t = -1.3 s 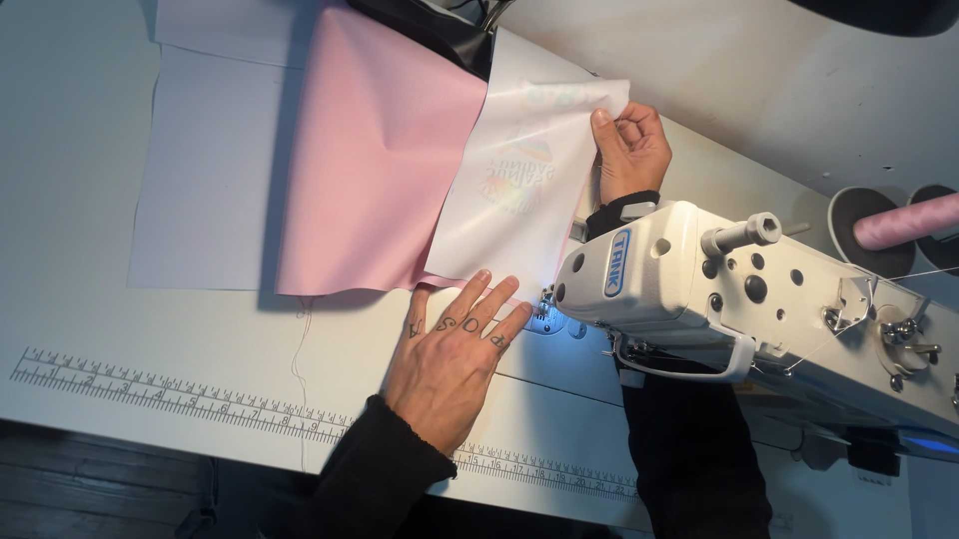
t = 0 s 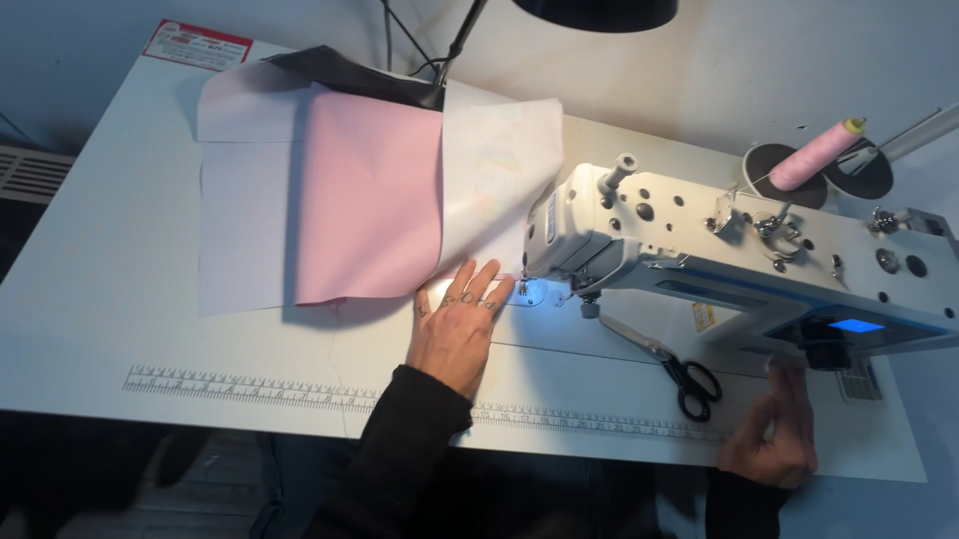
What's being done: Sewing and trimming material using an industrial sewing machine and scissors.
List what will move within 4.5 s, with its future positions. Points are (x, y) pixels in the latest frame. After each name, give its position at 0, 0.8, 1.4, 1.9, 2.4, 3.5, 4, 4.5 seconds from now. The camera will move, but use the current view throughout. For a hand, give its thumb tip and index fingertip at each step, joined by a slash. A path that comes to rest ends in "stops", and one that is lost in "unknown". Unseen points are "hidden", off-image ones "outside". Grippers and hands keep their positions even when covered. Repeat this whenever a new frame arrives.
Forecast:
pink, white and black patchwork material: (397, 187) (397, 187) (375, 195) (160, 380) (129, 381) (119, 380) outside (98, 328)
black-handled scissors: (671, 367) (671, 367) (671, 367) (685, 363) (665, 411) (439, 421) (482, 432) (520, 441)
left hand: (477, 315)/(507, 281) (489, 303)/(502, 291) (479, 286)/(476, 239) (363, 380)/(325, 332) (330, 397)/(267, 348) (251, 443)/(231, 379) outside outside
right hand: (767, 390)/(750, 377) (757, 412)/(786, 387) (730, 425)/(733, 406) (721, 411)/(723, 379) (679, 423)/(682, 403) (446, 454)/(442, 458) unknown

